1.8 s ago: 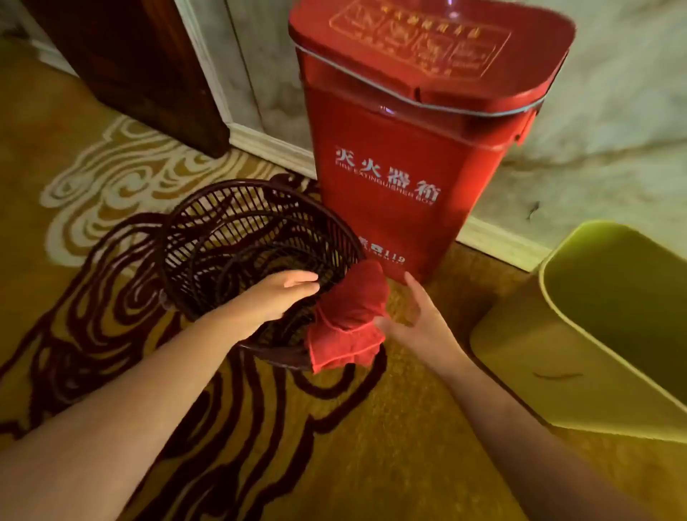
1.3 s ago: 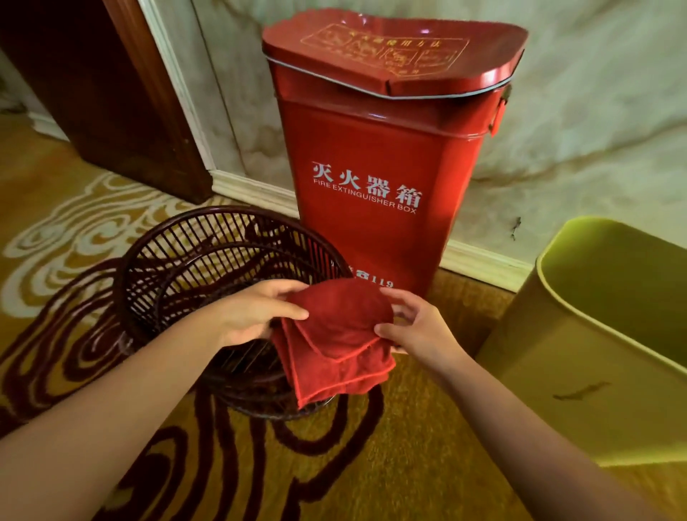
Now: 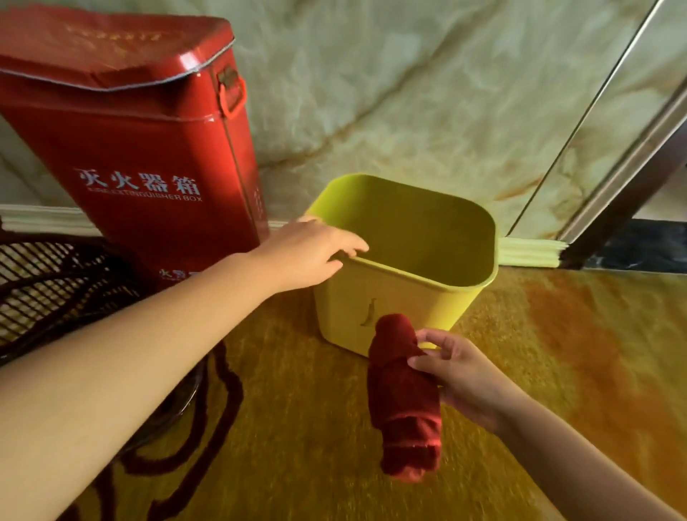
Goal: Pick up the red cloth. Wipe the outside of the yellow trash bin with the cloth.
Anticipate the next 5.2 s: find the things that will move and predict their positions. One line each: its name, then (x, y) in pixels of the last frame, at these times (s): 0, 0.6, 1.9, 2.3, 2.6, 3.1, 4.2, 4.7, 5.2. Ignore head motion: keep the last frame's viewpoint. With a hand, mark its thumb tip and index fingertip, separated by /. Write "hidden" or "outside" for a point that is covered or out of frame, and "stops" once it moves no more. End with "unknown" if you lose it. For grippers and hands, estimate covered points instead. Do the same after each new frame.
red cloth: (403, 395) (424, 362) (410, 274) (393, 229) (416, 264) (410, 256) (431, 227) (421, 217) (443, 293)
yellow trash bin: (399, 258) (394, 274) (361, 266) (365, 266) (344, 271) (370, 257) (392, 231) (371, 224) (373, 251)
left hand: (342, 260)/(371, 243) (376, 257)/(389, 247) (344, 206)/(370, 188) (354, 203)/(378, 187) (302, 244)/(323, 209) (376, 216)/(388, 194) (392, 209)/(370, 213) (382, 195)/(353, 201) (334, 256)/(346, 237)
right hand: (404, 365)/(396, 349) (441, 340)/(436, 314) (386, 268)/(410, 239) (370, 209)/(396, 181) (408, 243)/(423, 228) (392, 249)/(425, 211) (406, 214)/(430, 183) (404, 206)/(420, 172) (457, 264)/(456, 255)

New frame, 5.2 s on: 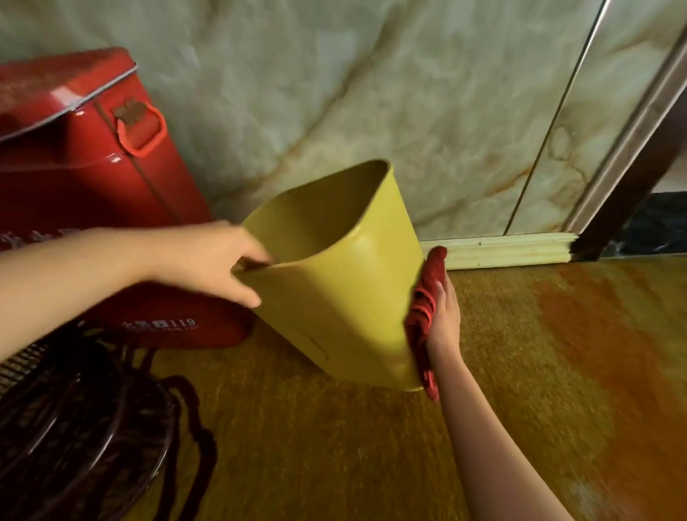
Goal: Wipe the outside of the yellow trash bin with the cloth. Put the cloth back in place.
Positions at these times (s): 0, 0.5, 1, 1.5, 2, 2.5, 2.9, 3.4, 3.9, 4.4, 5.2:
red cloth: (426, 317) (416, 283) (341, 274) (373, 342) (379, 279) (347, 292) (406, 262) (387, 275) (417, 342) (429, 339) (373, 336)
yellow trash bin: (341, 277) (340, 288) (302, 272) (313, 268) (308, 274) (322, 266) (342, 271) (332, 289) (340, 280) (352, 268) (297, 297)
left hand: (269, 300)/(288, 273) (344, 259)/(338, 262) (264, 281)/(307, 212) (275, 272)/(320, 210) (251, 279)/(289, 226) (273, 266)/(280, 253) (314, 268)/(281, 266) (321, 260)/(369, 247) (313, 259)/(275, 243) (321, 259)/(291, 248) (298, 346)/(303, 313)
right hand: (438, 282)/(439, 269) (437, 258)/(450, 229) (316, 266)/(341, 231) (373, 313)/(396, 301) (375, 254)/(393, 235) (342, 276)/(359, 241) (420, 250)/(429, 219) (350, 271)/(391, 228) (412, 303)/(441, 292) (438, 313)/(444, 298) (373, 340)/(403, 288)

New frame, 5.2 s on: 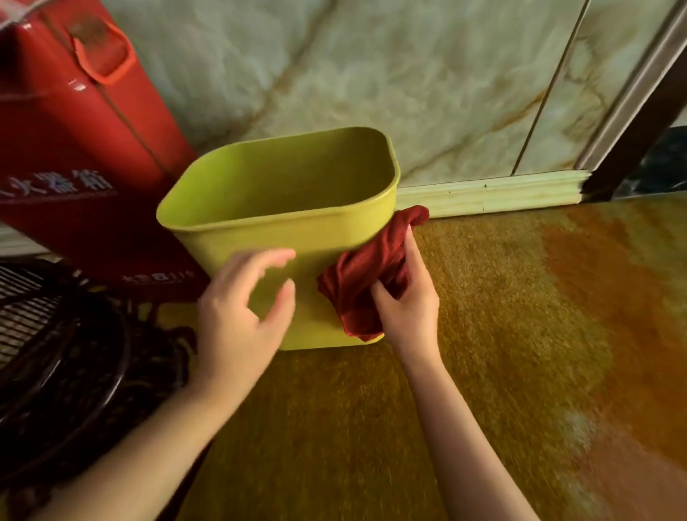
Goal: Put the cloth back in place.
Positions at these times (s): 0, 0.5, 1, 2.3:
red cloth: (370, 274) (368, 335) (299, 384) (61, 351)
left hand: (291, 278)/(294, 244) (346, 327)/(339, 322) (264, 351)/(272, 351) (7, 325)/(1, 314)
right hand: (371, 277)/(401, 223) (374, 316)/(401, 270) (364, 349)/(354, 341) (119, 272)/(87, 268)

